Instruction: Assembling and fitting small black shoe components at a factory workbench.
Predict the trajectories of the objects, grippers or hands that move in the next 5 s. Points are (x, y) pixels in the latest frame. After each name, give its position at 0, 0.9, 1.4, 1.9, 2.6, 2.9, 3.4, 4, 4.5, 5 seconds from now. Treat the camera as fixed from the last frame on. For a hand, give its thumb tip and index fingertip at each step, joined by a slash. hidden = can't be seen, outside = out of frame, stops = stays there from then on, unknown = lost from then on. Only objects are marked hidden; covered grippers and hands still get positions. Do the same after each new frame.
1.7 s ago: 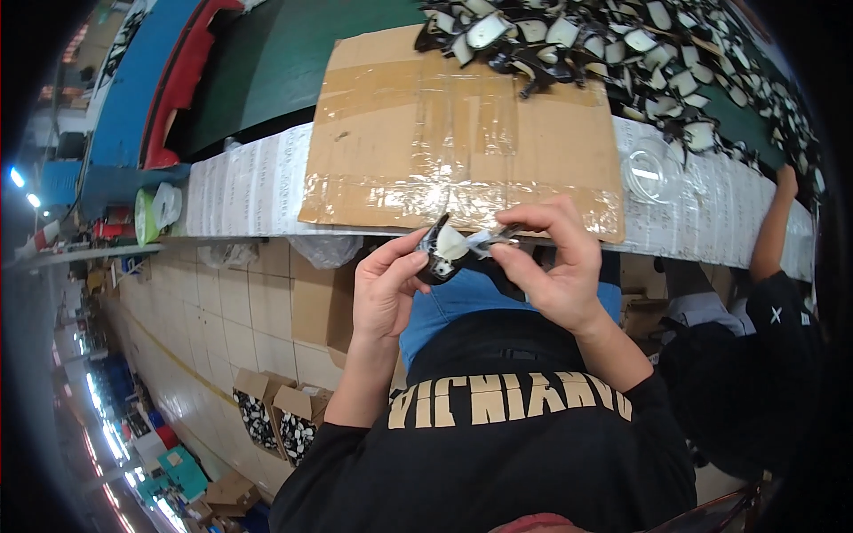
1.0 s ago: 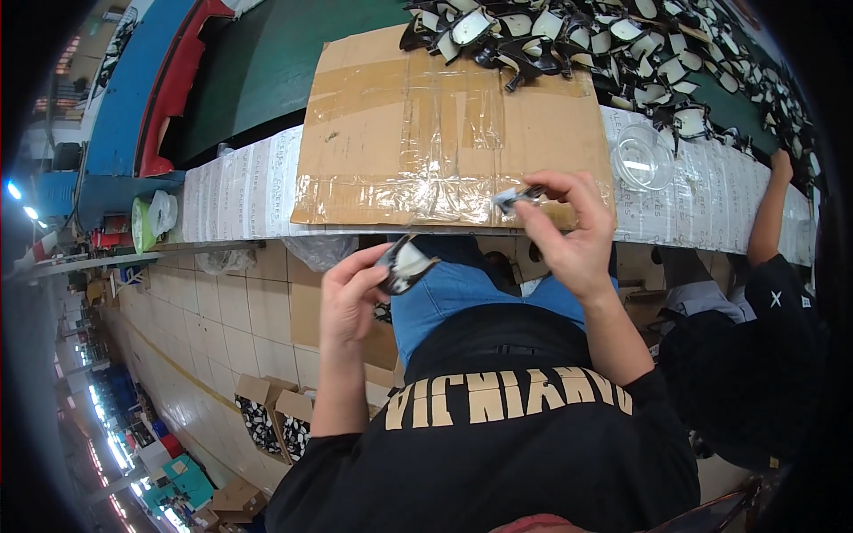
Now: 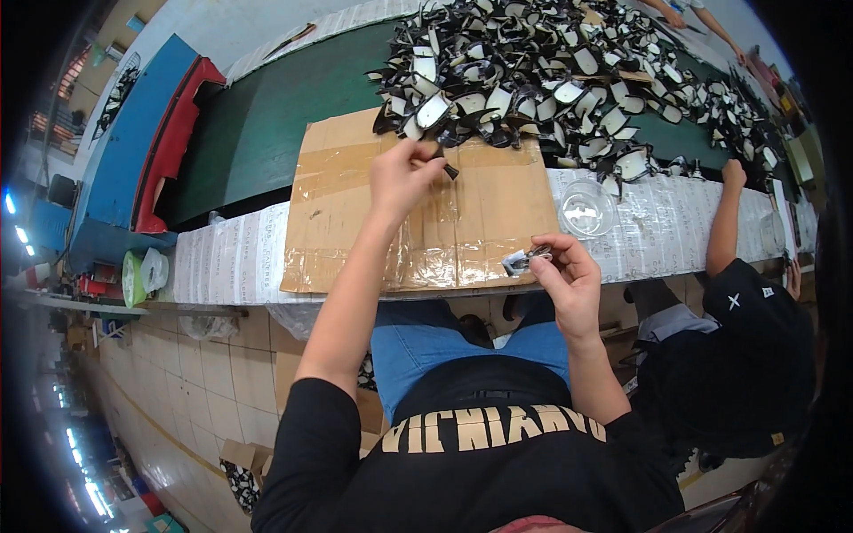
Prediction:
metal clip with cotton swab: (525, 259) (461, 281) (471, 279) (469, 274) (491, 259) (478, 281) (470, 276) (491, 248) (486, 236) (481, 238)
black shoe heel with white inside: (440, 159) (436, 280) (439, 286) (444, 295) (442, 291) (436, 290) (438, 286) (350, 323) hidden hidden
left hand: (437, 164)/(430, 159) (446, 303)/(426, 261) (449, 310)/(434, 259) (453, 316)/(440, 268) (447, 317)/(428, 268) (436, 317)/(422, 266) (438, 314)/(423, 264) (349, 344)/(340, 304) (407, 136)/(397, 124) (441, 85)/(425, 78)
right hand: (531, 263)/(535, 241) (470, 295)/(473, 267) (481, 292)/(488, 265) (474, 290)/(483, 268) (496, 271)/(507, 253) (483, 292)/(492, 268) (476, 289)/(482, 266) (494, 257)/(501, 234) (491, 236)/(491, 218) (487, 237)/(485, 220)

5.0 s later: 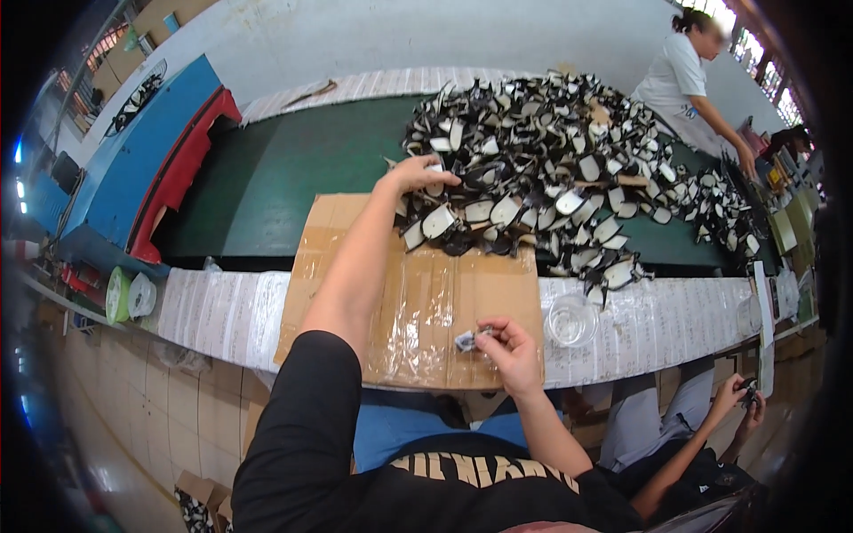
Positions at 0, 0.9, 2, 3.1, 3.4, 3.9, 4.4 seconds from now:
metal clip with cotton swab: (473, 340) (577, 328) (575, 313) (467, 399) (481, 393) (471, 384) (495, 367)
black shoe heel with white inside: hidden (402, 315) (405, 343) (452, 389) stops
bunch of black and white shoe heels: (443, 207) (441, 279) stops
left hand: (454, 181)/(439, 168) (423, 314)/(409, 288) (403, 359)/(396, 341) (458, 402)/(448, 363) (459, 405)/(449, 361) (452, 408)/(450, 365) (448, 409)/(444, 365)
right hand: (478, 340)/(479, 323) (576, 332)/(584, 313) (572, 321)/(579, 304) (476, 412)/(483, 392) (488, 409)/(497, 386) (477, 397)/(486, 378) (499, 377)/(509, 359)

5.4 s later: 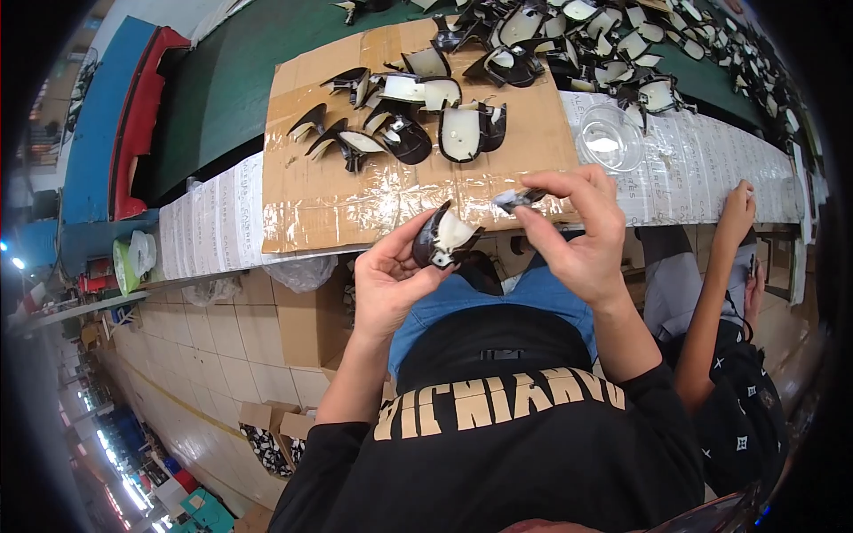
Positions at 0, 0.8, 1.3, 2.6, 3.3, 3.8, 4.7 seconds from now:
metal clip with cotton swab: (517, 199) (529, 211) (460, 221) (472, 216) (488, 219) (483, 221) (520, 195)
black shoe heel with white inside: (357, 147) (365, 137) (435, 221) (450, 231) (446, 231) (448, 232) hidden
left hand: (443, 271)/(430, 211) (342, 152)/(341, 137) (409, 222)/(419, 201) (427, 236)/(440, 210) (414, 229)/(438, 212) (414, 231)/(437, 213) (311, 215)/(297, 199)
right hand: (524, 216)/(532, 186) (538, 226)/(544, 191) (477, 238)/(478, 205) (483, 234)/(487, 203) (494, 232)/(501, 200) (487, 235)/(492, 207) (526, 204)/(531, 174)

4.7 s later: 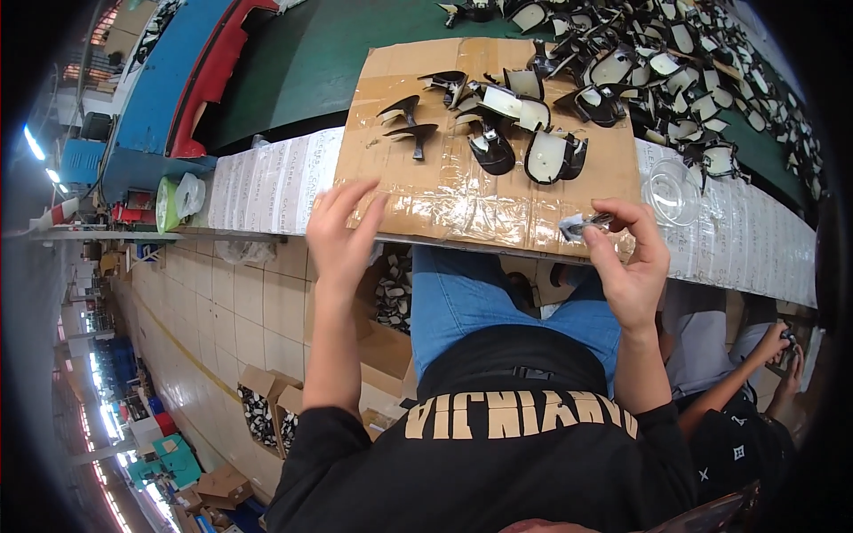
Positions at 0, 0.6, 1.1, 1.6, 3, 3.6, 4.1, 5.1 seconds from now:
metal clip with cotton swab: (585, 224) (553, 238) (527, 236) (545, 239) (535, 239) (566, 222) (580, 212) (531, 227)
black shoe heel with white inside: (414, 136) (444, 187) (502, 230) (498, 231) (506, 234) (494, 233) hidden hidden
black shoe heel with white inside: (401, 109) (401, 109) (401, 109) (401, 109) (401, 109) (401, 109) (401, 109) (474, 209)
left hand: (381, 199)/(371, 182) (406, 182)/(420, 170) (473, 231)/(476, 216) (468, 234)/(471, 222) (471, 233)/(475, 232) (453, 230)/(461, 229) (353, 257)/(347, 247) (451, 220)/(459, 193)
right hand: (589, 234)/(599, 207) (561, 253)/(573, 220) (534, 258)/(549, 230) (549, 262)/(562, 232) (535, 254)/(547, 228) (567, 233)/(582, 209) (586, 223)/(597, 200) (542, 250)/(555, 217)

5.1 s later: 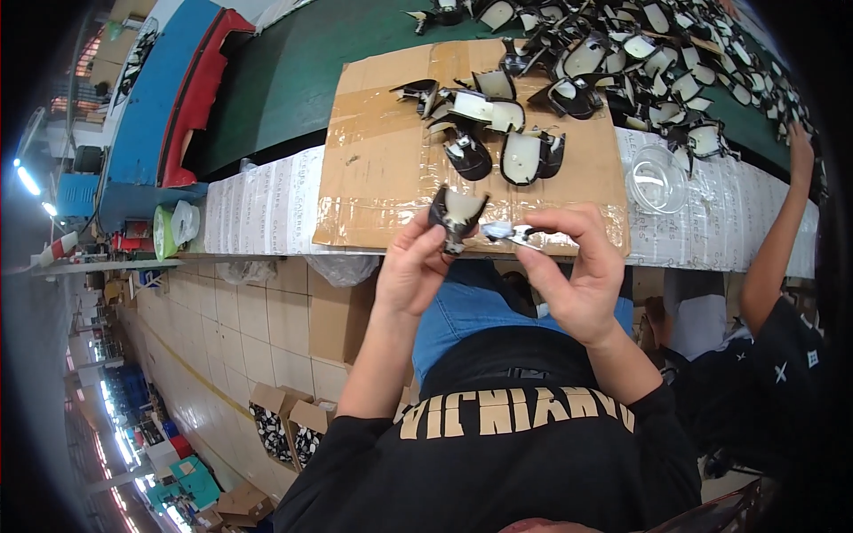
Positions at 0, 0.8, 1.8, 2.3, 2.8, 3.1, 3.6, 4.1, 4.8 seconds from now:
metal clip with cotton swab: (509, 233) (515, 263) (531, 215) (528, 239) (525, 239) (554, 216) (562, 212) (554, 226) (498, 248)
black shoe heel with white inside: (456, 217) (476, 232) (493, 240) (488, 242) (485, 241) (469, 248) hidden hidden hidden
black shoe heel with white inside: (468, 156) (468, 156) (468, 156) (468, 156) (468, 156) (468, 156) (468, 156) (457, 184) (480, 243)
left hand: (434, 230)/(440, 203) (455, 239)/(462, 216) (475, 258)/(480, 233) (465, 255)/(474, 233) (458, 248)/(469, 234) (437, 249)/(450, 235) (412, 220)/(399, 195) (445, 191)/(436, 175) (492, 261)/(474, 206)
right hand: (523, 255)/(531, 221) (528, 277)/(529, 241) (538, 231)/(550, 206) (532, 251)/(542, 224) (526, 252)/(536, 226) (552, 229)/(564, 203) (567, 224)/(576, 196) (560, 236)/(569, 208) (516, 264)/(519, 238)

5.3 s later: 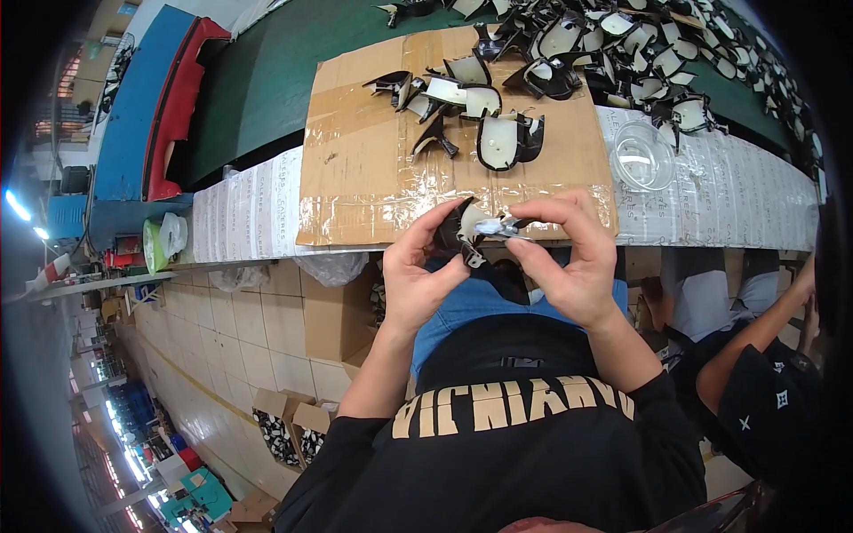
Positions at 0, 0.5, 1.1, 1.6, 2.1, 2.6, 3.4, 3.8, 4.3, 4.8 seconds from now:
metal clip with cotton swab: (501, 228) (495, 222) (509, 229) (504, 223) (553, 187) (541, 223) (488, 228) (509, 229) (501, 215) (529, 205)
black shoe heel with white inside: (435, 136) (435, 136) (435, 136) (435, 136) (435, 136) (424, 146) (465, 220) (462, 222) (473, 227) (474, 226)
left hand: (473, 254)/(454, 197) (472, 265)/(466, 209) (464, 268)/(453, 209) (461, 268)/(452, 209) (355, 297)/(349, 259) (433, 147)/(412, 140) (445, 240)/(450, 202) (448, 237)/(448, 209) (459, 250)/(449, 227) (449, 242)/(448, 222)
right hand: (514, 246)/(517, 213) (504, 238)/(511, 209) (516, 245)/(524, 212) (513, 240)/(517, 212) (558, 202)/(568, 173) (547, 237)/(556, 205) (503, 246)/(511, 217) (521, 249)/(529, 217) (511, 233)/(521, 205) (532, 220)/(547, 194)

